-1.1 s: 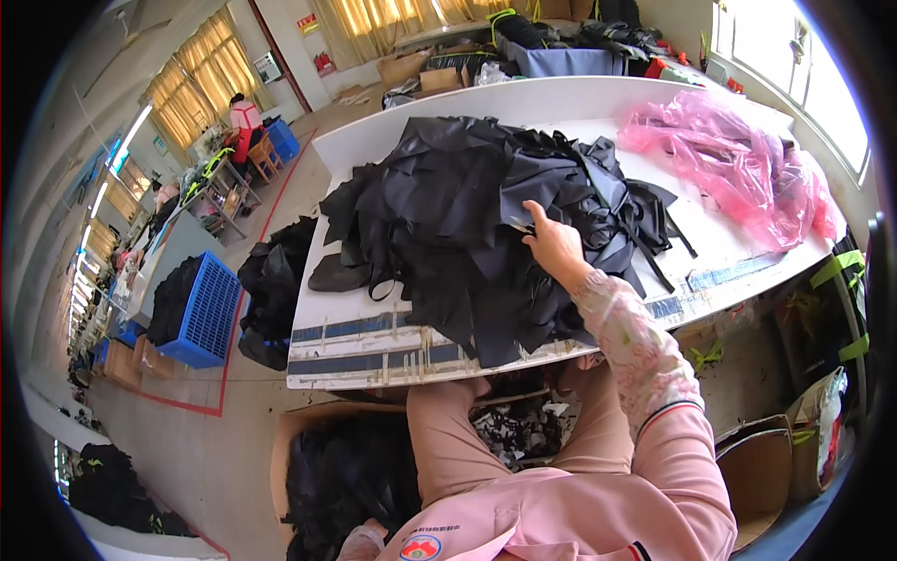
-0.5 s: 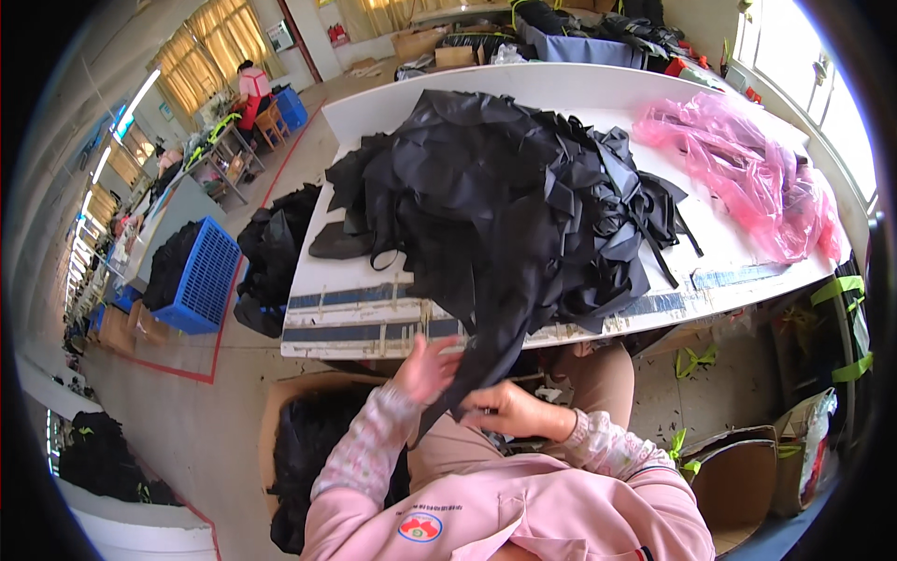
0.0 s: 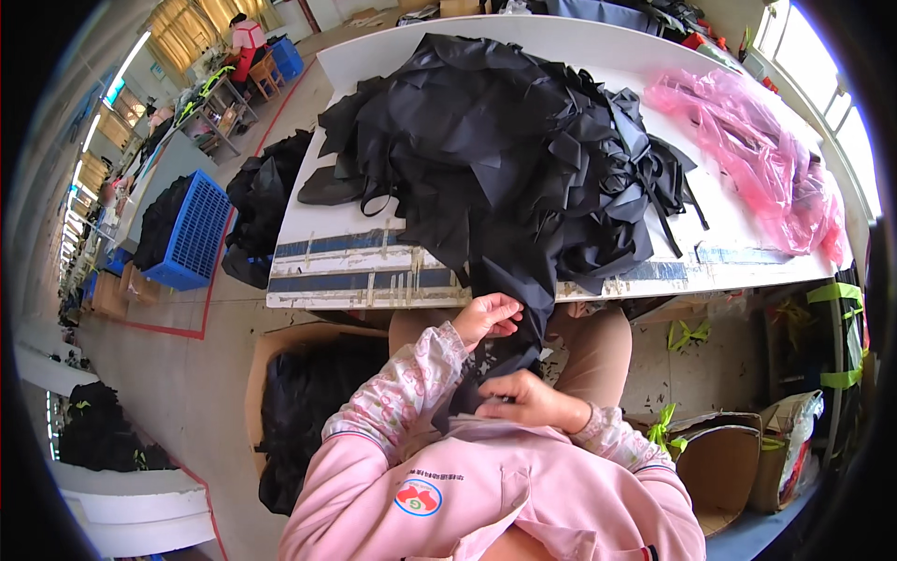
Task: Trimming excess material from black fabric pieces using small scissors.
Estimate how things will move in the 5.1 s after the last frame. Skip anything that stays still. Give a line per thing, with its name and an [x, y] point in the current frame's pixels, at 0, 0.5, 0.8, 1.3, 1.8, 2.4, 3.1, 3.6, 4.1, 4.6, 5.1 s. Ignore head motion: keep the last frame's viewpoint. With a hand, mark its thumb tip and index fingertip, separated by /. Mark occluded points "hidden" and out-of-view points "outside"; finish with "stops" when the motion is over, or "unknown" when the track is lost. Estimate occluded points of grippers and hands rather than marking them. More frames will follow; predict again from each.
black fabric piece: [516, 320] [505, 295] [494, 283] [530, 330] [530, 326] [548, 297] [511, 309] [516, 326] [508, 338] [516, 331] [518, 351]
small thread snip scissors: hidden [562, 262] [573, 250] [635, 250] [634, 298] [664, 283] [545, 301] [545, 314] [543, 324] [545, 319] [548, 306]
left hand: [513, 304]/[521, 310] [475, 357]/[477, 304] [447, 302]/[452, 287] [500, 333]/[525, 303] [510, 304]/[504, 287] [486, 312]/[479, 274] [507, 321]/[490, 273] [503, 330]/[507, 306] [502, 323]/[504, 317] [509, 348]/[512, 333] [511, 356]/[513, 345]
right hand: [484, 412]/[482, 402] [537, 268]/[543, 279] [545, 266]/[552, 266] [611, 265]/[607, 250] [600, 317]/[613, 269] [629, 294]/[640, 252] [528, 315]/[540, 283] [525, 324]/[538, 306] [526, 336]/[535, 324] [529, 331]/[541, 324] [520, 332]/[523, 314]

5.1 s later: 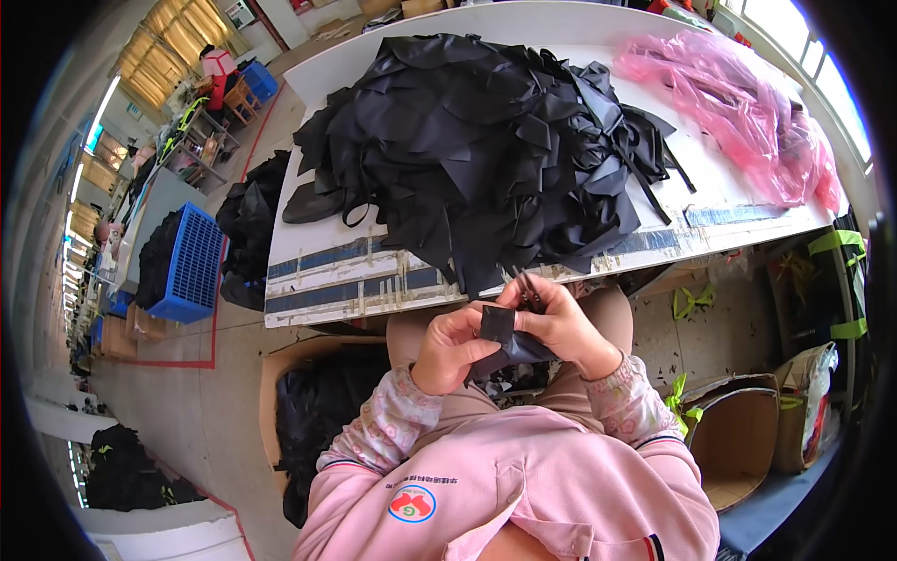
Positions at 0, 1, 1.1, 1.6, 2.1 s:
black fabric piece: [505, 339] [477, 295] [472, 293] [478, 301] [487, 304]
small thread snip scissors: [530, 292] [500, 326] [500, 329] [501, 328] [508, 325]
left hand: [497, 345]/[498, 334] [482, 326]/[480, 319] [479, 323]/[477, 315] [493, 334]/[488, 327] [497, 340]/[492, 332]
right hand: [505, 320]/[506, 302] [493, 348]/[507, 354] [492, 350]/[506, 357] [493, 344]/[510, 341] [499, 344]/[520, 347]

